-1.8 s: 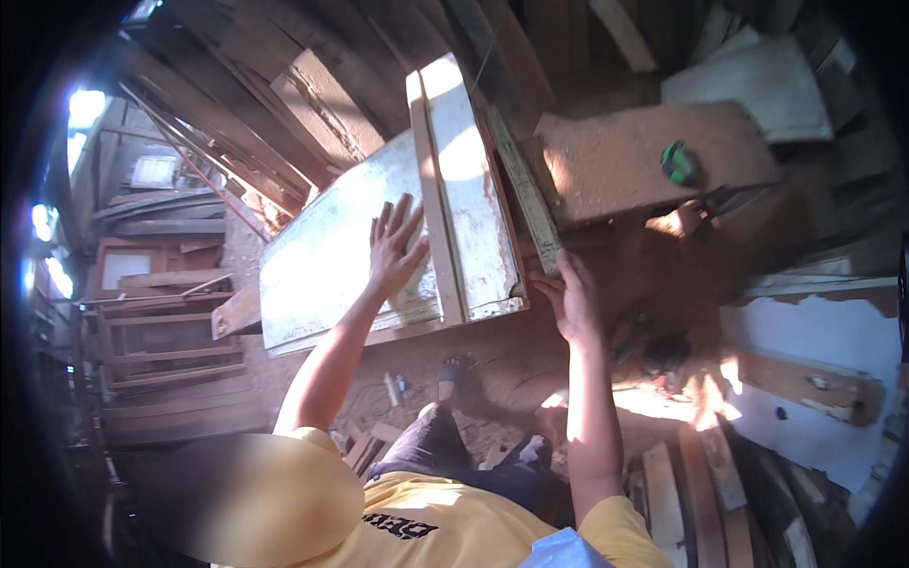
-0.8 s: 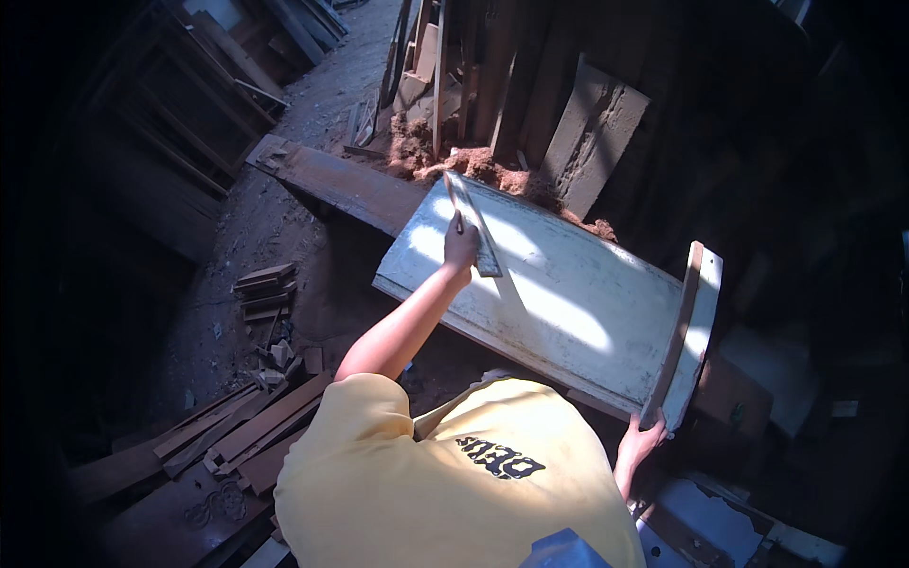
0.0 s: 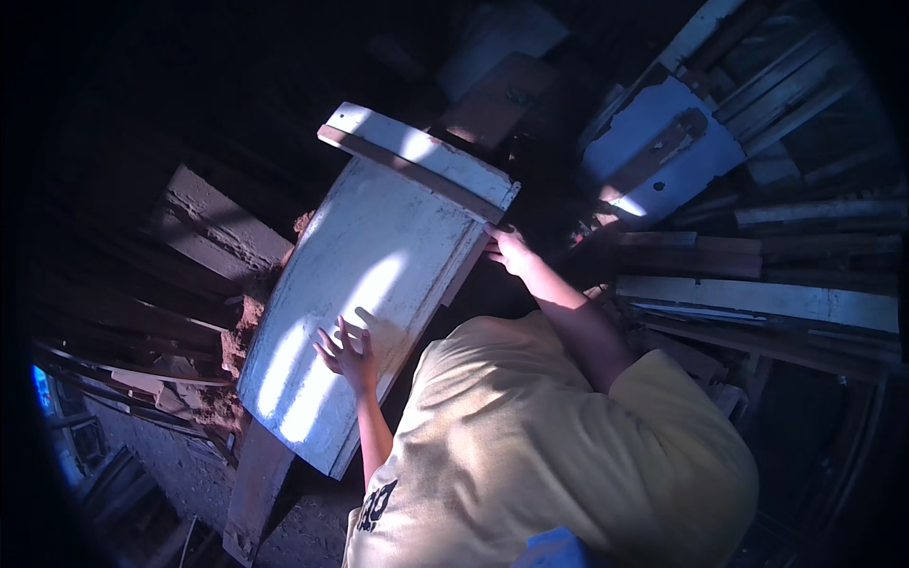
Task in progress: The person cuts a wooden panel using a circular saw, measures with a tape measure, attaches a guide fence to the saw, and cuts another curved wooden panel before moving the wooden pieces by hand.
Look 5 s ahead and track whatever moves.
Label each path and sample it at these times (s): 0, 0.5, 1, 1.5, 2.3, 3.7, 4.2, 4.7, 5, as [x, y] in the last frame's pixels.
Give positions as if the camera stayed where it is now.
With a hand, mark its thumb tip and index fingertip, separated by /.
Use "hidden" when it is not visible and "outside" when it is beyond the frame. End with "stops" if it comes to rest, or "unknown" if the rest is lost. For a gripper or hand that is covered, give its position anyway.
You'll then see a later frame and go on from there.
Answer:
white offcut board with brown wooden batten: [419, 156] [541, 148] [701, 238] [680, 237] hidden hidden hidden hidden hidden
red circular saw: [589, 227] [589, 227] [589, 227] [589, 227] [589, 227] [573, 237] [618, 271] [611, 251] [547, 206]
wooden guide fence with metal rod: hidden hidden [595, 323] [595, 323] [586, 326] [496, 354] [495, 297] [357, 321] [364, 324]
left hand: [365, 333]/[340, 319] [388, 313]/[369, 291] [506, 284]/[517, 255] [471, 333]/[467, 307] [442, 358]/[427, 355] [489, 353]/[476, 356] [494, 308]/[477, 304] [344, 316]/[329, 328] [496, 240]/[522, 226]
right hand: [484, 224]/[485, 227] [598, 230]/[598, 225] [705, 289]/[716, 286] [691, 261]/[699, 256] [570, 324]/[573, 332] [561, 272]/[565, 264] [622, 263]/[619, 257] [628, 259]/[633, 259] [575, 237]/[576, 216]

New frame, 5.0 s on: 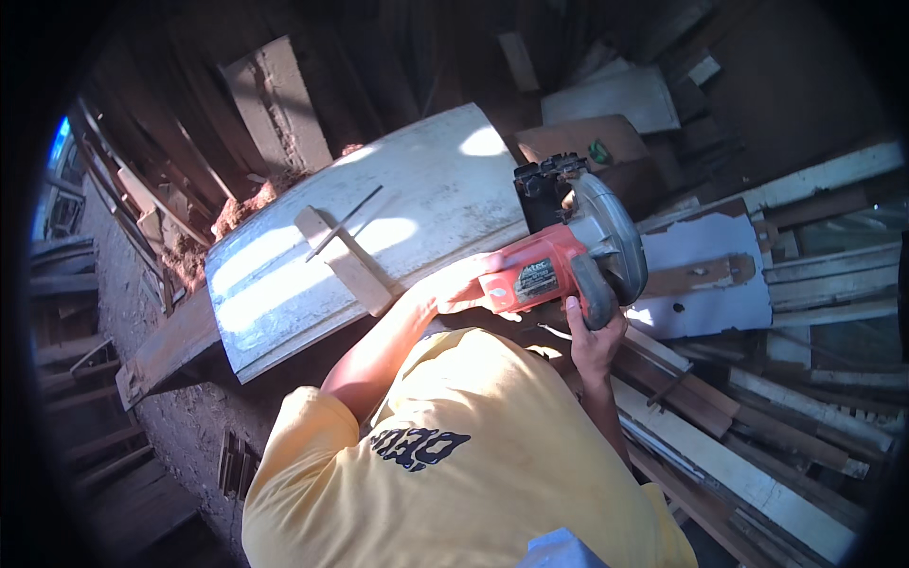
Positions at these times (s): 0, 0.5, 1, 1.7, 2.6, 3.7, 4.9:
red circular saw: [565, 256] [460, 216] [429, 201] [409, 225] [450, 185] stops
green tape measure: [598, 151] [598, 151] [598, 151] [598, 151] [530, 219] [540, 287] [530, 275]
left hand: [500, 256]/[533, 262] [430, 271]/[430, 209] [415, 255]/[410, 220] [369, 242]/[374, 243] [512, 169]/[511, 173] [444, 111]/[442, 111] [447, 124]/[445, 116]
right hand: [574, 299]/[586, 281] [505, 237]/[529, 221] [471, 200]/[492, 189] [449, 137]/[465, 136] [533, 213]/[553, 196] [539, 282]/[542, 269] [523, 275]/[529, 264]

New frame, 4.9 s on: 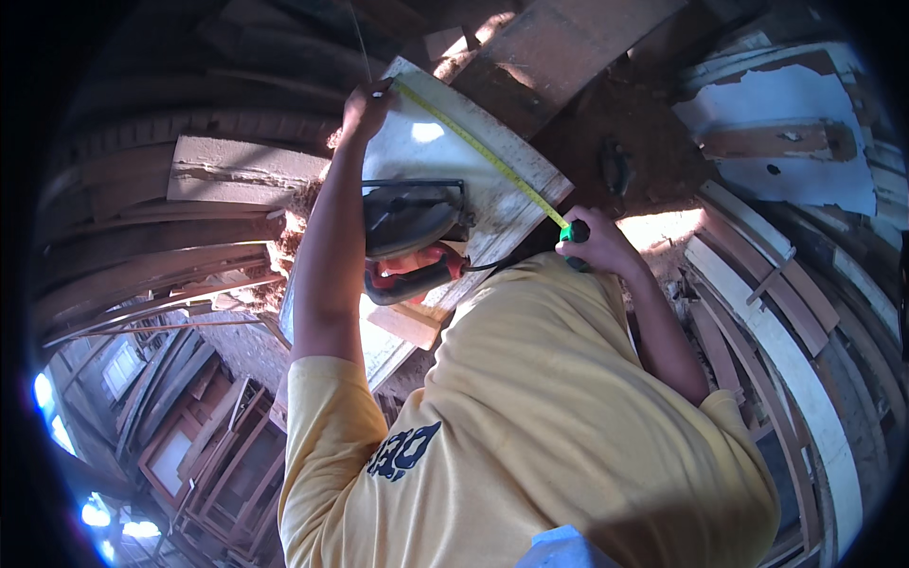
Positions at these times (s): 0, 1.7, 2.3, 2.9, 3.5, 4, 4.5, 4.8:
red circular saw: [413, 241] [395, 252] [467, 288] [449, 324] [437, 329] stops
wooden guide fence with metal rod: [402, 322] [402, 322] [402, 322] [402, 322] [374, 306] [294, 333] [355, 349] [353, 347]
green tape measure: [574, 234] [582, 54] stops
left hand: [393, 90]/[387, 78] [440, 278]/[393, 257] [444, 301]/[419, 286] [448, 307]/[441, 295] [369, 278]/[350, 280] [326, 320]/[280, 355] [364, 324]/[323, 390] [362, 325]/[327, 381]
right hand: [560, 251]/[568, 225] [397, 228]/[385, 183] [516, 285]/[524, 259] [464, 295]/[440, 274] [466, 291]/[448, 262] [466, 295]/[450, 265] [473, 298]/[453, 269] [473, 299]/[455, 268]

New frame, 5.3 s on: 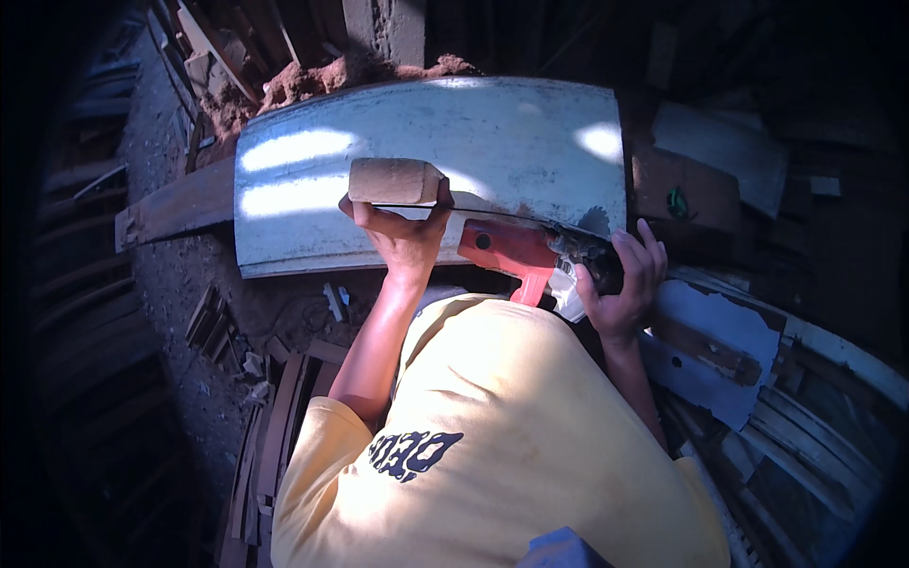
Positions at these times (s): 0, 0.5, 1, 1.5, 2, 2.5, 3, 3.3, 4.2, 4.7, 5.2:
red circular saw: [541, 258] [536, 258] [530, 260] [554, 262] [561, 275] stops
wooden guide fence with metal rod: [395, 186] [407, 170] [438, 166] [517, 191] [597, 229] [567, 227] [563, 227] [575, 230] [583, 224] stops
left hand: [442, 187]/[367, 179] [449, 185]/[373, 170] [464, 184]/[396, 166] [506, 212]/[492, 150] [569, 242]/[587, 189] [531, 215]/[532, 215] [527, 216]/[521, 213] [531, 217]/[529, 216] [528, 218]/[531, 214] [526, 221]/[524, 219] [546, 255]/[534, 245]
right hand: [581, 264]/[616, 236] [571, 255]/[558, 243] [568, 252]/[564, 249] [607, 259]/[617, 235] [646, 269]/[652, 261] [648, 274]/[653, 264] [635, 270]/[634, 257] stops

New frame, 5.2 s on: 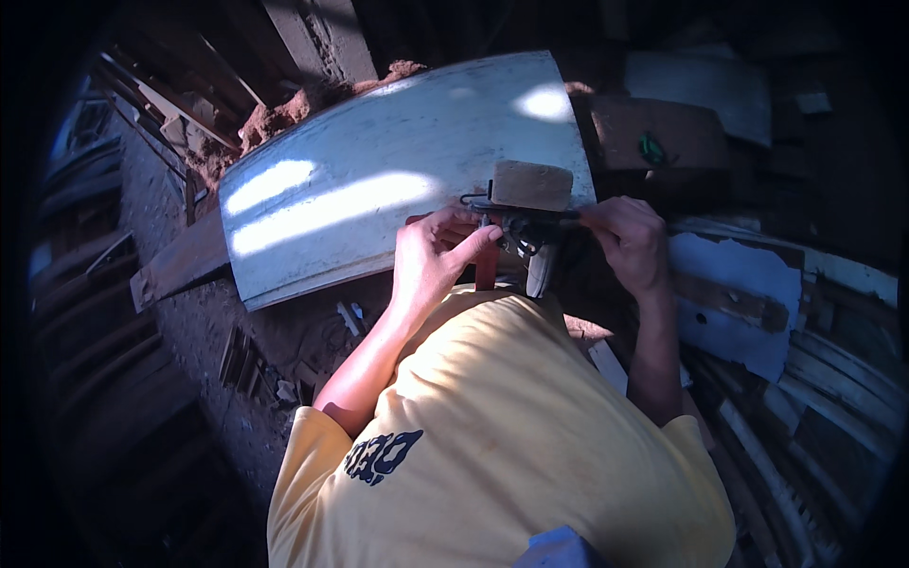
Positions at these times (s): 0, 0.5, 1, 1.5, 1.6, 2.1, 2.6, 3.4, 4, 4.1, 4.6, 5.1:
red circular saw: [508, 248] [507, 247] [504, 248] [504, 247] [505, 247] [505, 247] [505, 248] [508, 252] [523, 245] stops
wooden guide fence with metal rod: [531, 186] [534, 184] [534, 184] [534, 182] [534, 182] [534, 182] [533, 184] [536, 184] [570, 172] [566, 172] [579, 162] [556, 170]
left hand: [488, 232]/[480, 225] [490, 228]/[485, 225] [479, 224]/[496, 230] [488, 228]/[488, 227] [490, 229]/[486, 228] [489, 228]/[488, 226] [495, 235]/[472, 225] [474, 224]/[500, 231] [499, 213]/[519, 230] [503, 214]/[519, 234] [510, 208]/[520, 233] [510, 214]/[505, 240]
right hand: [588, 219]/[588, 214] [590, 221]/[587, 214] [588, 223]/[588, 215] [588, 223]/[589, 214] [588, 223]/[589, 214] [588, 223]/[589, 213] [588, 223]/[588, 213] [591, 225]/[589, 215] [605, 216]/[597, 204] [606, 215]/[596, 204] [610, 211]/[600, 201] [603, 216]/[595, 205]

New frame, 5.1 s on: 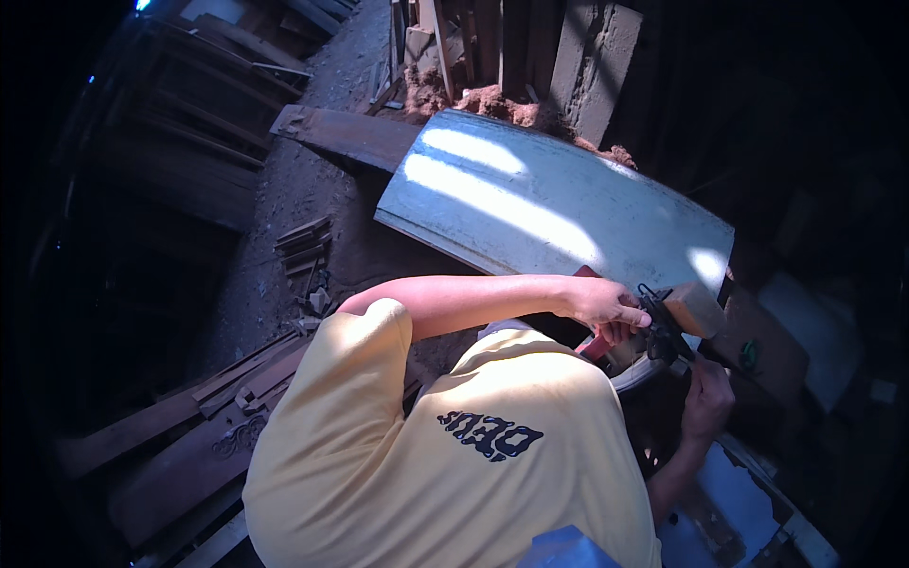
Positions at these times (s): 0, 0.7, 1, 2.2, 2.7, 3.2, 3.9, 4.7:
large white wooden panel: [554, 216] [554, 216] [554, 216] [542, 220] [474, 174] [432, 153] [427, 163] [409, 175]
red circular saw: [639, 341] [647, 330] [705, 329] [681, 503] [700, 434] [662, 389] [657, 388] [688, 322]
wooden guide fence with metal rod: [693, 310] [723, 275] [757, 229] hidden hidden hidden hidden hidden
left hand: [649, 315]/[627, 331] [700, 305]/[679, 329] [739, 280]/[726, 310] [676, 358]/[691, 327] [595, 271]/[602, 240] [514, 217]/[514, 193] [541, 118]/[543, 104] [513, 159]/[511, 128]
right hand: [699, 363]/[700, 352] [588, 381]/[618, 364] [629, 355]/[655, 341] [682, 520]/[668, 521] [705, 437]/[688, 441] [693, 392]/[675, 398] [692, 396]/[682, 399] [713, 317]/[708, 327]

